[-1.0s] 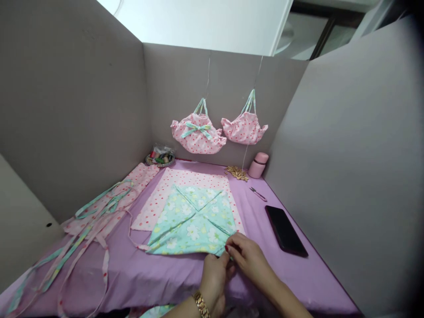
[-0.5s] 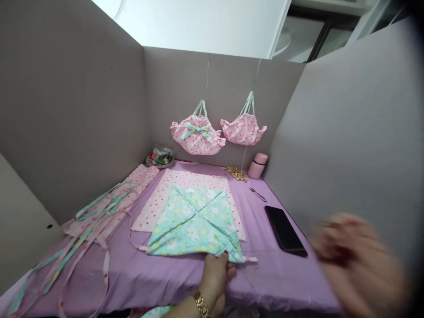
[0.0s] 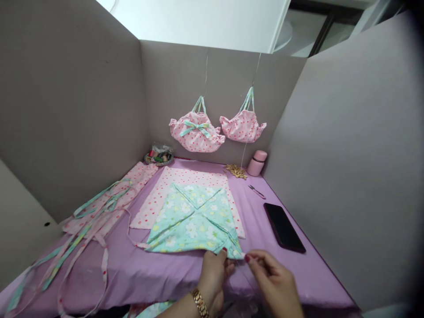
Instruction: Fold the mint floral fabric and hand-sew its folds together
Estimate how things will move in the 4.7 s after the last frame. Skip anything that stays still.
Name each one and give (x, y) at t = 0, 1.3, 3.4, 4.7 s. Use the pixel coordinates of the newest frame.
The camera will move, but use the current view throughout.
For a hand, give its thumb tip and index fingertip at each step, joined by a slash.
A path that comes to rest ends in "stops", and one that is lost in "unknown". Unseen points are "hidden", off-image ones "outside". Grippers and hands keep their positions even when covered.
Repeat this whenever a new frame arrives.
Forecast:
right hand: (250, 257)/(248, 257) (277, 271)/(268, 265) (300, 268)/(297, 258) (238, 245)/(235, 253)

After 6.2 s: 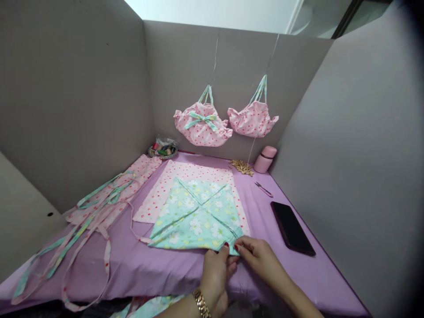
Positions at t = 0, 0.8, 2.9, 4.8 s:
right hand: (237, 245)/(234, 252) (234, 244)/(234, 251) (271, 253)/(269, 244) (284, 278)/(283, 282)

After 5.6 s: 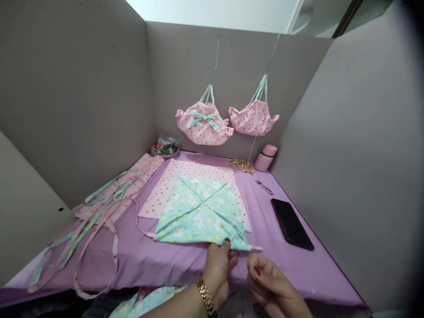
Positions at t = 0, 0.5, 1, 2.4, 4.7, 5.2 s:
mint floral fabric: (201, 205) (202, 205) (202, 205) (201, 211) (198, 227) (199, 226)
left hand: (231, 239)/(231, 238) (229, 239)/(230, 238) (229, 239)/(230, 238) (160, 243)/(161, 236) (222, 275)/(222, 278) (225, 276)/(225, 280)

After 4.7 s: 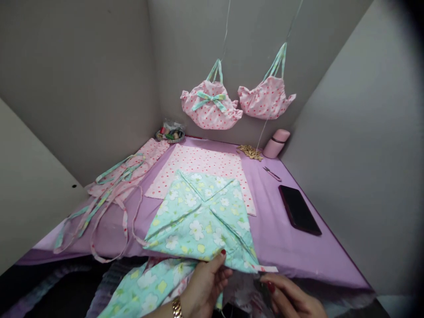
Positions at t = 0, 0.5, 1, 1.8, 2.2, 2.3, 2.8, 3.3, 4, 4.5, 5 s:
sewing needle with thread: hidden (241, 259) (242, 267) (232, 259) stops
left hand: (225, 252)/(224, 255) (228, 253)/(227, 257) (229, 252)/(227, 257) (229, 252)/(229, 259) (229, 252)/(229, 258) (229, 252)/(228, 257) (229, 254)/(227, 259) (230, 255)/(229, 258) (227, 256)/(230, 260) stops

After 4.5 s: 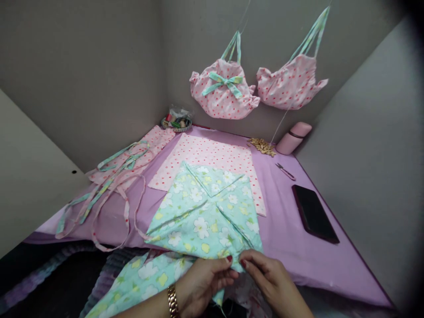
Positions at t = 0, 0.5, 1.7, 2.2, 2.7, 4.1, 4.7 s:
sewing needle with thread: (238, 260) (239, 259) hidden hidden hidden (253, 287) (252, 301)
right hand: (243, 261)/(238, 269) (243, 261)/(241, 273) (231, 255)/(229, 263) unknown

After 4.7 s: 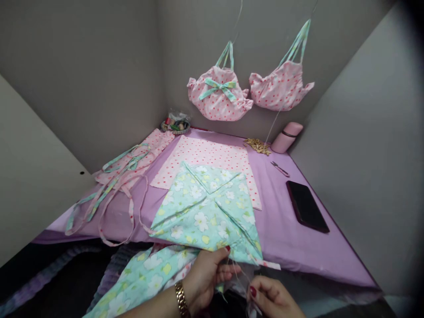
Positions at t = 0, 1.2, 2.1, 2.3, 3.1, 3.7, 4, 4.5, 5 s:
sewing needle with thread: (248, 284) (245, 271) hidden hidden (239, 275) (235, 249) (240, 247) (231, 249) (231, 249)
left hand: (229, 248)/(228, 250) (230, 249)/(229, 248) (231, 249)/(230, 247) (226, 243)/(226, 245) (228, 244)/(226, 247) (222, 238)/(224, 242) (225, 242)/(225, 241) stops
right hand: (249, 288)/(249, 304) (248, 275)/(237, 267) unknown

